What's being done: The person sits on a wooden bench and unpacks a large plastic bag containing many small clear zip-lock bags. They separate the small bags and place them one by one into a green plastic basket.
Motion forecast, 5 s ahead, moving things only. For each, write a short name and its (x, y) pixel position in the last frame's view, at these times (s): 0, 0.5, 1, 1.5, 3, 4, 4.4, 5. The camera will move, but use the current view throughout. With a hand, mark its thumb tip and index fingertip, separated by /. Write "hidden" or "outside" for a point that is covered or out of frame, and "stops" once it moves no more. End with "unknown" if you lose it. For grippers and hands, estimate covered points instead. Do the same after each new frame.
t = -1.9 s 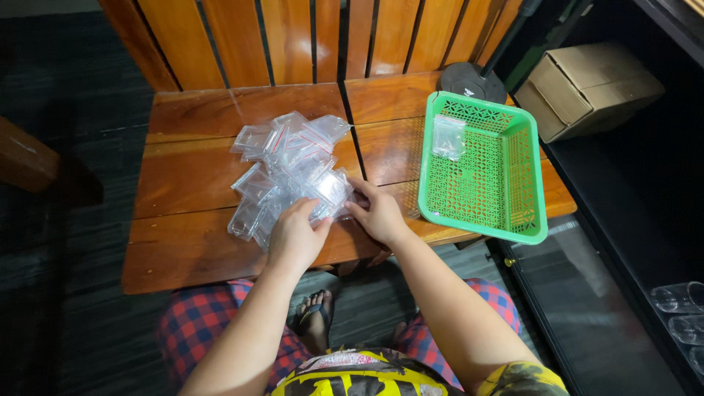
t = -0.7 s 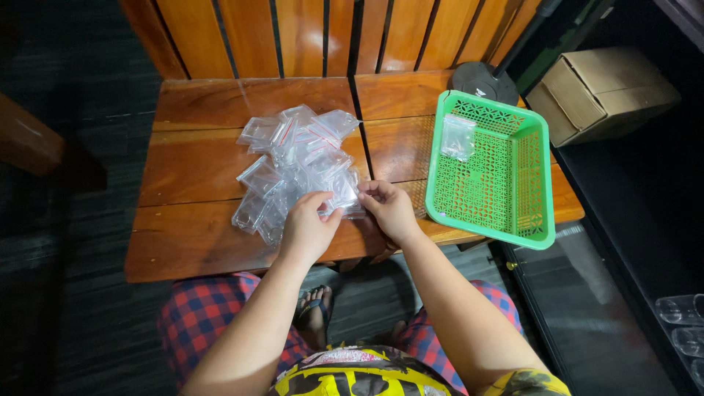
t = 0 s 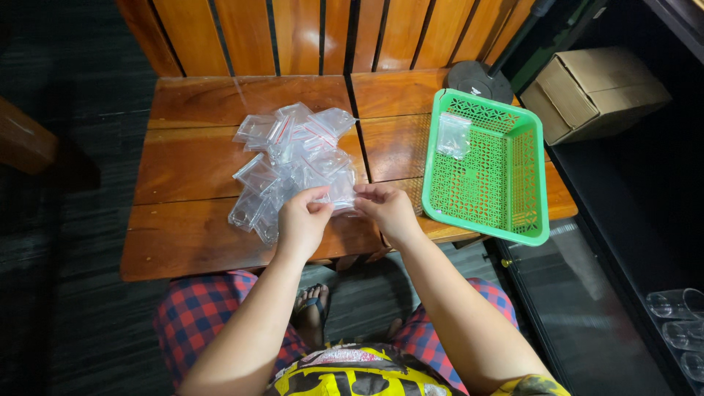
small clear zip-lock bag: (339, 191) (359, 190) (418, 165) (469, 138) (454, 132) stops
left hand: (331, 207)/(326, 189) (348, 212)/(346, 193) (407, 193)/(408, 174) (478, 155)/(470, 163) (444, 129)/(441, 135) (335, 160)/(334, 151) (329, 180)/(331, 162) (346, 171)/(329, 159)
right hand: (355, 201)/(358, 189) (375, 214)/(376, 197) (421, 192)/(434, 174) (465, 177)/(470, 165) (459, 145)/(465, 135) (394, 155)/(400, 148) (359, 194)/(363, 186) (364, 195)/(367, 189)

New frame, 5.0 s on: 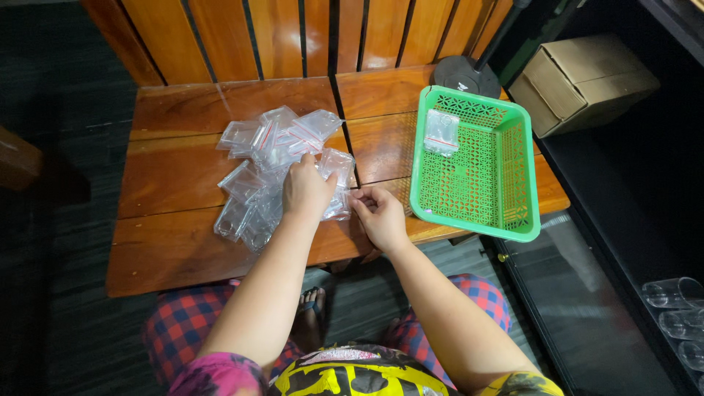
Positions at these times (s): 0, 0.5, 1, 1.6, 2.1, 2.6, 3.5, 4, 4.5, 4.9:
small clear zip-lock bag: (336, 172) (336, 172) (347, 183) (370, 157) (424, 151) (455, 127) (444, 128) stops
left hand: (332, 178)/(315, 166) (332, 177)/(325, 170) (333, 175)/(334, 173) (351, 165)/(347, 157) (408, 169)/(403, 153) (446, 159)/(445, 131) (444, 135)/(441, 136) (442, 132)/(439, 139) (448, 145)/(444, 139) (371, 162)/(372, 156)
right hand: (352, 201)/(354, 195) (353, 202)/(355, 196) (362, 193)/(372, 167) (380, 183)/(387, 162) (430, 172)/(438, 171) (461, 145)/(467, 143) (449, 140)/(456, 133) (447, 143)/(455, 140) (457, 137)/(466, 130) (441, 127)/(445, 117)

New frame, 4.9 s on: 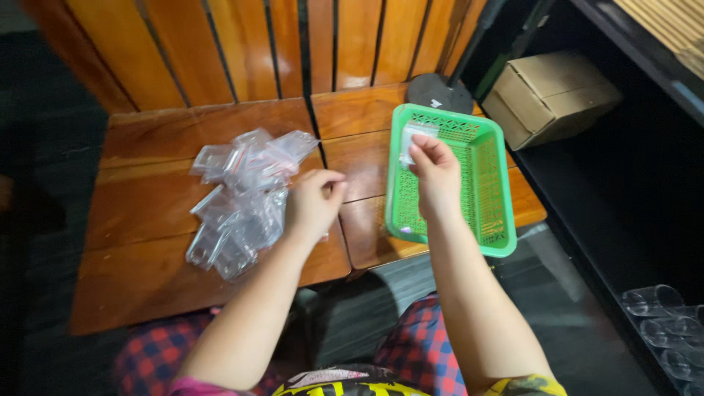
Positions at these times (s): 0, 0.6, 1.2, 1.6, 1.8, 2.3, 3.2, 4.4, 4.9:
small clear zip-lock bag: hidden (298, 217) (300, 216) (303, 216) (302, 216) (303, 216) (404, 150) (421, 141) (418, 145)
left hand: (343, 185)/(344, 179) (272, 233)/(270, 227) (283, 236)/(276, 224) (291, 240)/(281, 226) (292, 239)/(283, 225) (294, 238)/(285, 220) (382, 170)/(383, 157) (421, 147)/(418, 153) (394, 177)/(391, 164)
right hand: (411, 148)/(414, 138) (312, 224)/(316, 214) (310, 224)/(314, 217) (314, 226)/(316, 221) (313, 227)/(317, 220) (313, 229)/(320, 215) (405, 171)/(414, 159) (432, 157)/(434, 146) (441, 131)/(445, 128)

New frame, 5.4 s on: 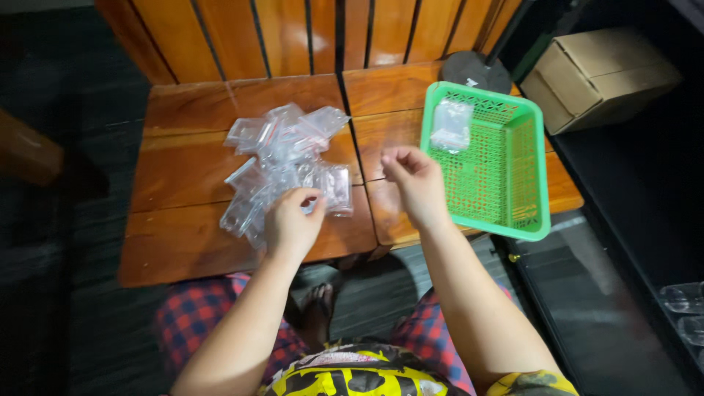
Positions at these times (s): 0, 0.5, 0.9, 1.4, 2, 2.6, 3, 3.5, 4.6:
small clear zip-lock bag: (333, 188) (329, 187) (330, 186) (332, 184) (338, 186) (390, 154) (445, 128) (460, 113) (451, 122)
left hand: (324, 201)/(320, 196) (318, 216)/(315, 207) (320, 215)/(317, 207) (328, 210)/(327, 207) (304, 180)/(321, 184) (378, 164)/(375, 155) (434, 151)/(420, 133) (455, 129)/(449, 112) (436, 136)/(428, 125)
right hand: (383, 158)/(386, 156) (341, 207)/(345, 198) (327, 206)/(336, 203) (343, 201)/(350, 199) (362, 197)/(358, 189) (409, 165)/(407, 150) (448, 159)/(457, 149) (469, 130)/(476, 124) (457, 115)/(466, 104)

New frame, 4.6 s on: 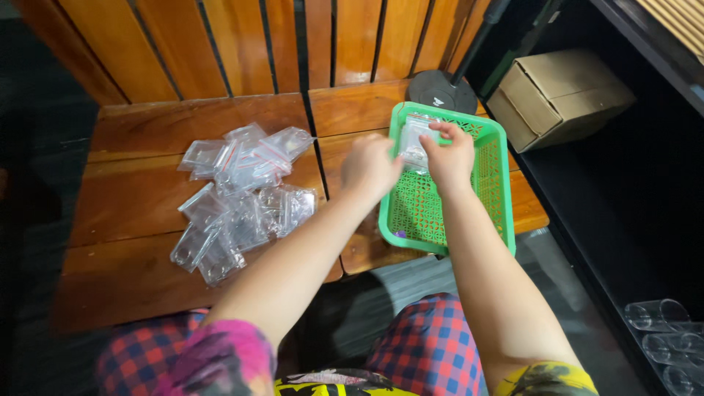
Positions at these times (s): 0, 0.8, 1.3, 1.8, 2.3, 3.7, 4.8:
small clear zip-lock bag: (295, 210) (299, 215) (300, 213) (307, 207) (332, 177) (458, 160) (449, 164)
left hand: (398, 161)/(391, 150) (283, 225)/(275, 221) (291, 222)/(283, 222) (301, 215)/(295, 212) (323, 186)/(315, 183) (452, 182)/(446, 182) (337, 210)/(335, 202)
right hand: (421, 139)/(429, 127) (315, 225)/(320, 217) (311, 226)/(317, 222) (314, 225)/(321, 219) (348, 200)/(351, 187) (468, 173)/(469, 165) (383, 153)/(383, 142)

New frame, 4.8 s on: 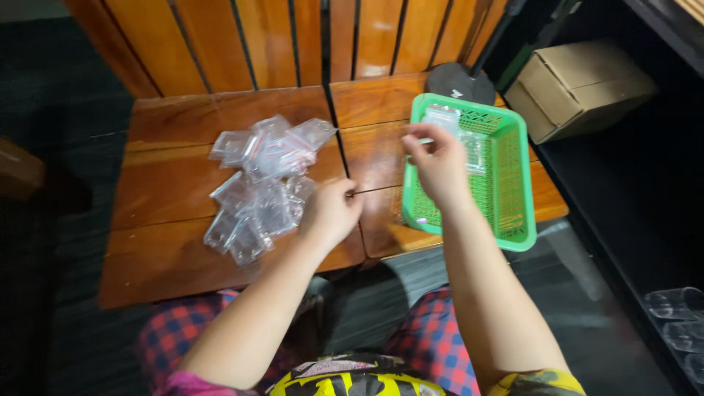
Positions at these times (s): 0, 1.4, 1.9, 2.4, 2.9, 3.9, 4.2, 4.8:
small clear zip-lock bag: (301, 196) (323, 187) (381, 154) (472, 141) (478, 143) (472, 152) stops
left hand: (361, 196)/(359, 189) (326, 214)/(316, 195) (377, 180)/(373, 163) (459, 164)/(461, 157) (476, 169)/(470, 171) (453, 171)/(453, 159) (359, 173)/(359, 163) (270, 229)/(263, 216)
right hand: (406, 141)/(407, 130) (339, 196)/(341, 191) (395, 172)/(398, 167) (483, 153)/(486, 152) (487, 155)/(492, 151) (473, 133)/(479, 128) (410, 142)/(413, 134) (296, 223)/(298, 212)

